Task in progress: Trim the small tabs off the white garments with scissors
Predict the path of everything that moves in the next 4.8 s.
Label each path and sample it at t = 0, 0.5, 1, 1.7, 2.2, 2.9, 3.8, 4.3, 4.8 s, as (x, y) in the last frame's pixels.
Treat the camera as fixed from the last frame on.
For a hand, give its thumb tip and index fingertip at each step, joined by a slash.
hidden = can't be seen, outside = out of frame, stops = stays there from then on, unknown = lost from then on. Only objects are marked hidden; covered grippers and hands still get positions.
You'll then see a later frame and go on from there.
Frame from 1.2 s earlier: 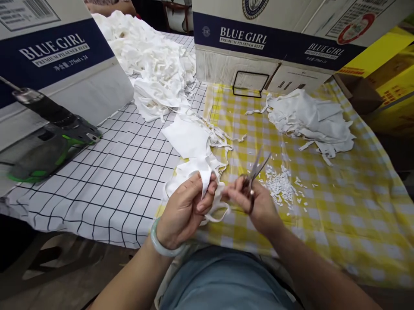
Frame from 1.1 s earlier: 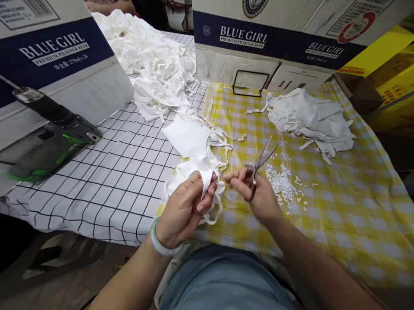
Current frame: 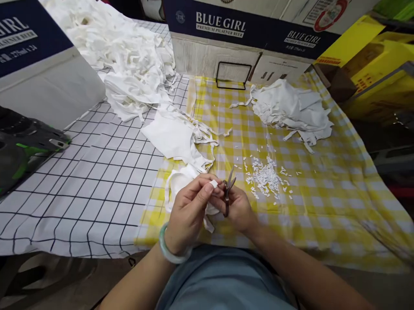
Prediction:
metal scissors with copper handles: (228, 188) (247, 199) (246, 200) (247, 201) (270, 204) (249, 161) (191, 115) hidden (196, 165)
white strapped garment: (186, 185) (184, 189) (182, 194) (182, 193) (186, 195) (215, 160) (289, 101) stops
white strapped garment: (171, 136) (171, 136) (171, 136) (171, 136) (171, 136) (171, 136) (171, 131) (211, 122) (192, 165)
right hand: (210, 198)/(216, 195) (237, 215)/(253, 213) (237, 215)/(254, 213) (240, 214)/(254, 216) (258, 209)/(265, 215) (225, 171)/(236, 152) (187, 126)/(197, 124) (261, 2)/(277, 30) (188, 179)/(191, 165)

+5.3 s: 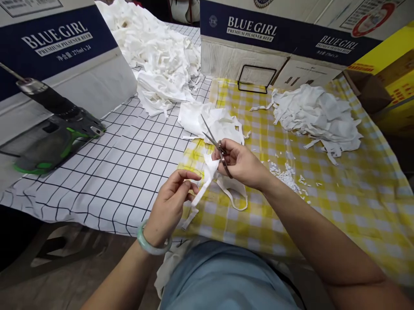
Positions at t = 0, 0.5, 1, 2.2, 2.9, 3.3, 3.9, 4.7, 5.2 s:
metal scissors with copper handles: (218, 147) (221, 153) (250, 182) (253, 200) (316, 196) (250, 189) (249, 188) (242, 173) (252, 193)
white strapped garment: (212, 171) (220, 176) (225, 170) (220, 172) (226, 174) (209, 182) (208, 180) (205, 178) (195, 184)
left hand: (194, 180)/(197, 180) (209, 185)/(211, 197) (226, 179)/(233, 190) (247, 190)/(254, 198) (281, 193)/(281, 207) (189, 165)/(186, 172) (233, 204)/(230, 212) (221, 193)/(220, 206) (234, 177)/(240, 189)
right hand: (216, 169)/(219, 157) (221, 167)/(224, 161) (231, 203)/(243, 196) (244, 217)/(263, 215) (305, 198)/(300, 205) (237, 207)/(246, 194) (231, 200)/(242, 195) (231, 183)/(232, 176) (231, 202)/(238, 198)

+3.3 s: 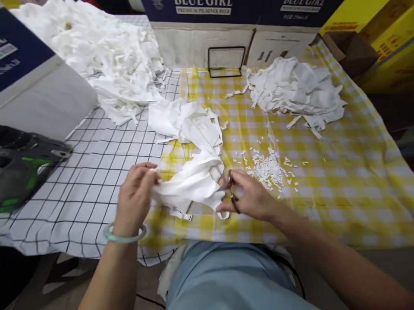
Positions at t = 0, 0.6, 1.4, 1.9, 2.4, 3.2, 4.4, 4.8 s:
metal scissors with copper handles: (230, 184) (223, 187) (213, 172) (228, 190) (229, 193) (248, 195) (388, 59) (221, 146)
white strapped garment: (193, 183) (194, 179) (192, 177) (180, 187) (178, 194) (183, 195) (290, 81) (290, 81)
left hand: (155, 174)/(154, 182) (208, 207)/(207, 215) (191, 199)/(194, 212) (202, 179)/(210, 191) (216, 187)/(217, 201) (241, 185)/(244, 199) (210, 112)/(215, 109) (198, 162)/(199, 164)
right hand: (218, 206)/(226, 191) (206, 202)/(217, 195) (204, 184)/(202, 177) (206, 205)/(215, 198) (220, 215)/(238, 205) (239, 208)/(259, 212) (332, 69)/(357, 66) (212, 154)/(218, 148)

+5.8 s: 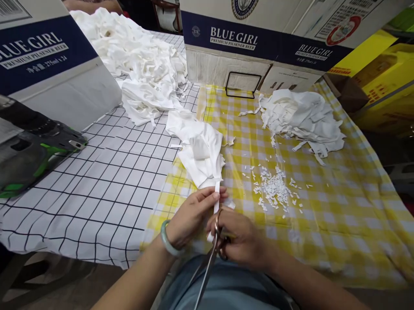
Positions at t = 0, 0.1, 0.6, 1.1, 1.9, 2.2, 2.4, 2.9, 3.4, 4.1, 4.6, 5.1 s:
metal scissors with copper handles: (215, 244) (222, 246) (245, 146) (237, 147) (201, 183) (204, 172) (209, 172) (219, 180) (239, 202) (238, 202) (240, 202) (268, 208)
white strapped garment: (202, 153) (203, 154) (197, 164) (193, 157) (187, 160) (175, 168) (176, 167) (182, 164) (193, 169) (199, 171) (201, 171) (228, 176)
left hand: (219, 191)/(225, 192) (216, 186)/(219, 187) (199, 196)/(205, 197) (188, 197)/(195, 201) (184, 221)/(190, 222) (192, 200)/(197, 203) (189, 198)/(198, 202) (199, 193)/(207, 195) (222, 188)/(229, 200) (231, 192)/(233, 207) (234, 191)/(238, 206) (273, 194)/(273, 209)
right hand: (221, 245)/(215, 245) (222, 244)/(216, 239) (224, 163)/(232, 158) (221, 159)/(233, 154) (201, 190)/(196, 183) (190, 188)/(196, 178) (193, 186)/(202, 179) (197, 196)/(206, 191) (229, 218)/(245, 213) (230, 218)/(246, 215) (231, 217)/(250, 216) (258, 217)/(278, 226)

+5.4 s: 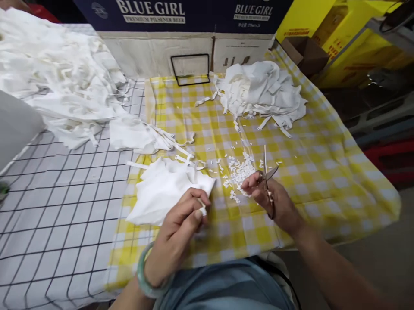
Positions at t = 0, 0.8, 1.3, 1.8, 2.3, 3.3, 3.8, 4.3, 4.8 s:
metal scissors with copper handles: (266, 178) hidden (177, 196) (115, 162) (190, 197) (196, 217) (245, 208) (196, 198) hidden
white strapped garment: (167, 189) (55, 228) (91, 219) (92, 234) (125, 208) (139, 201) (170, 202) (74, 254) hidden
left hand: (199, 208)/(204, 226) (83, 227)/(82, 227) (120, 239)/(136, 241) (109, 252)/(137, 241) (150, 213)/(166, 221) (174, 215)/(184, 227) (232, 200)/(236, 217) outside unknown
right hand: (244, 192)/(249, 188) (135, 153)/(167, 134) (152, 222)/(166, 210) (107, 205)/(127, 184) (171, 222)/(191, 211) (187, 241)/(210, 233) (235, 217)/(252, 225) (184, 231)/(187, 194) unknown

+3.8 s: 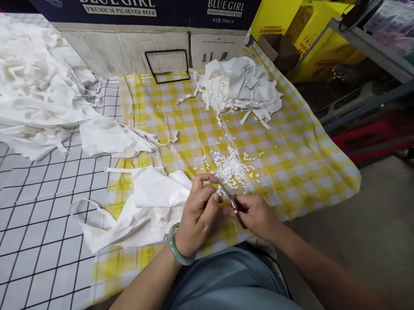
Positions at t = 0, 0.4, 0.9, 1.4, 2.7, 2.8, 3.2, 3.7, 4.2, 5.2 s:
metal scissors with copper handles: (233, 200) (183, 196) hidden outside (195, 170) (189, 182) (157, 183) (151, 210) (178, 196) (238, 200)
white strapped garment: (152, 202) (92, 238) hidden (251, 31) (234, 84) stops
white strapped garment: hidden hidden (150, 205) (150, 205) (169, 193) (165, 191) (152, 198) (149, 201) (154, 192) (177, 197)
right hand: (224, 209)/(240, 215) (173, 230)/(174, 193) unknown

